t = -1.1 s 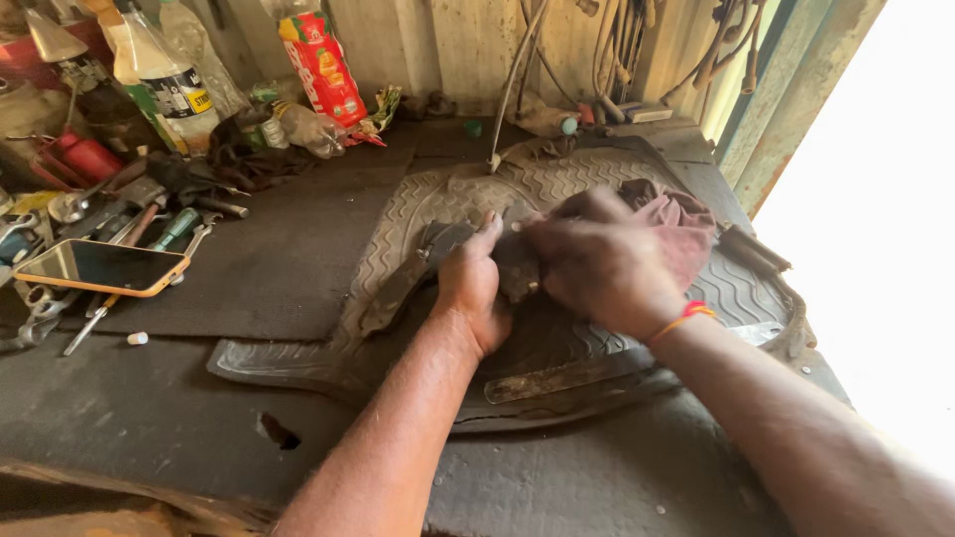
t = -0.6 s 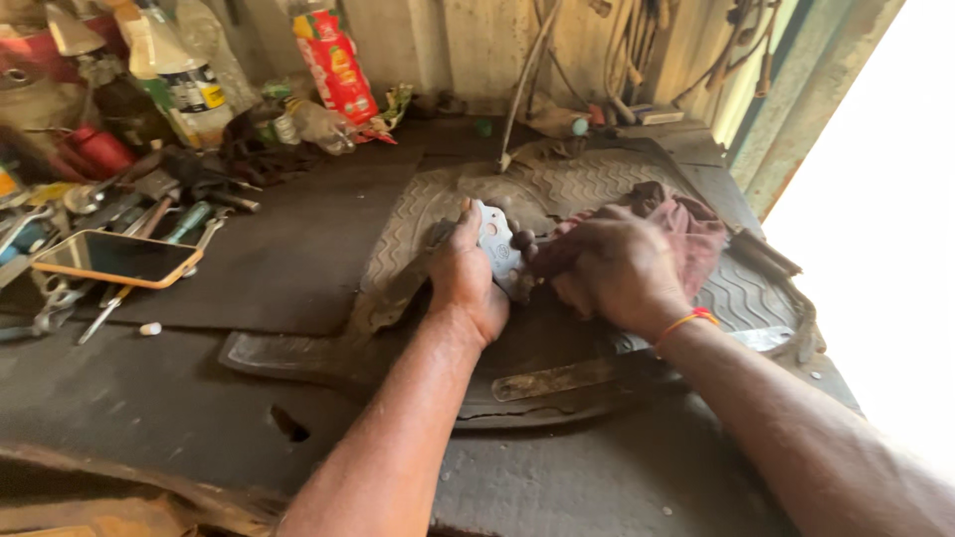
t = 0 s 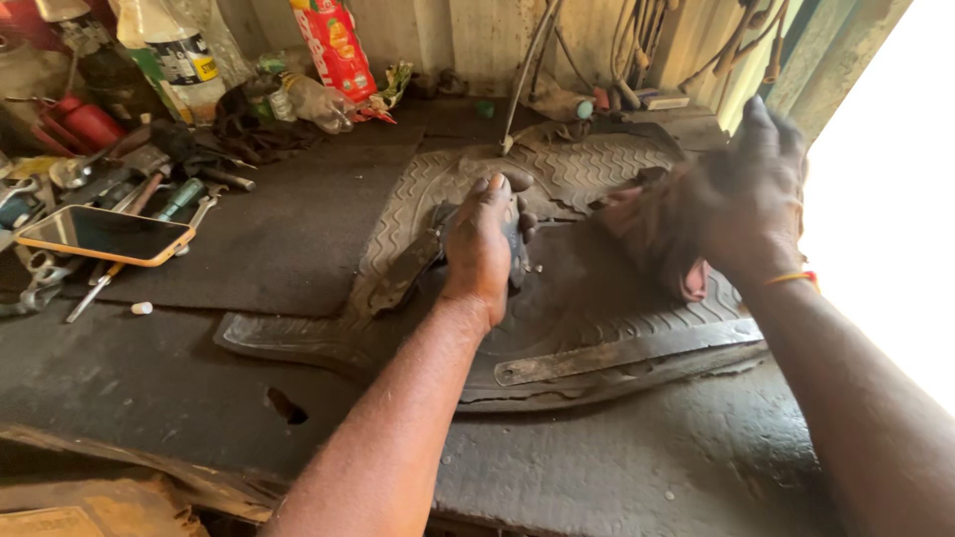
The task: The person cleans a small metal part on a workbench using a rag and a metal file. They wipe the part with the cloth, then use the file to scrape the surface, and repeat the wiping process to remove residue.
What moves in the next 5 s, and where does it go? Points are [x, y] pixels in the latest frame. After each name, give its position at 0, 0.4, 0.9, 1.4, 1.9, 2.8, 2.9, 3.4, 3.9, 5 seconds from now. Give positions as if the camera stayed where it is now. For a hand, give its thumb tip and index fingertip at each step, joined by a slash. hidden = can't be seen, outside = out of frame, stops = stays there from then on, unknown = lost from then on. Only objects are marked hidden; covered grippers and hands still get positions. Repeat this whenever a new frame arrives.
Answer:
small metal brake pad: [515, 246] [502, 271] [500, 255] [510, 266] [498, 298] stops
maroon cloth rag: [661, 231] [687, 237] stops
long flat metal file: [630, 352] [590, 366] [575, 315] [560, 266] [674, 294] [524, 316] stops
left hand: [496, 182]/[519, 188] [469, 172]/[479, 220] [483, 210]/[482, 161] [502, 221]/[507, 192] [503, 320]/[479, 289] [509, 320]/[484, 316] [507, 319]/[483, 316] [509, 320]/[482, 317] stops
right hand: [690, 167]/[699, 136] [603, 383]/[586, 329] [608, 272]/[618, 255] [595, 295]/[574, 245] [564, 305]/[539, 275] [544, 339]/[509, 300] [537, 333]/[511, 298] [529, 328]/[507, 293] stops

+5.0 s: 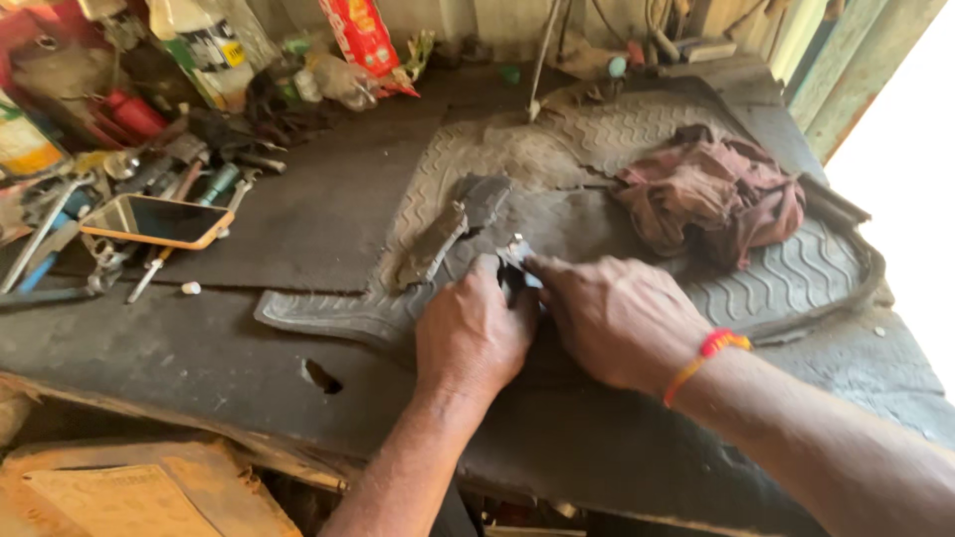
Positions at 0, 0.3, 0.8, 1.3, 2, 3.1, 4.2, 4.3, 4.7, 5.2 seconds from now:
small metal brake pad: [513, 265] [518, 262] [507, 270] [501, 268] [502, 267] [503, 271] [500, 273] [501, 272] [502, 273] [524, 237]
long flat metal file: [534, 279] [539, 277] [536, 263] [530, 263] [537, 264] [530, 262] [534, 269] [534, 271] [553, 271] [852, 318]
left hand: [532, 287]/[500, 281] [535, 284]/[503, 280] [523, 288]/[507, 268] [518, 284]/[497, 273] [521, 287]/[503, 276] [522, 290]/[508, 278] [522, 289]/[506, 278] [524, 291]/[507, 278] [521, 291]/[488, 271] [527, 250]/[510, 191]
right hand: [544, 290]/[522, 261] [546, 294]/[529, 258] [550, 280]/[533, 252] [549, 281]/[530, 249] [552, 279]/[528, 251] [551, 280]/[532, 250] [552, 288]/[529, 252] [555, 291]/[528, 253] [567, 284]/[548, 249] [609, 250]/[589, 217]

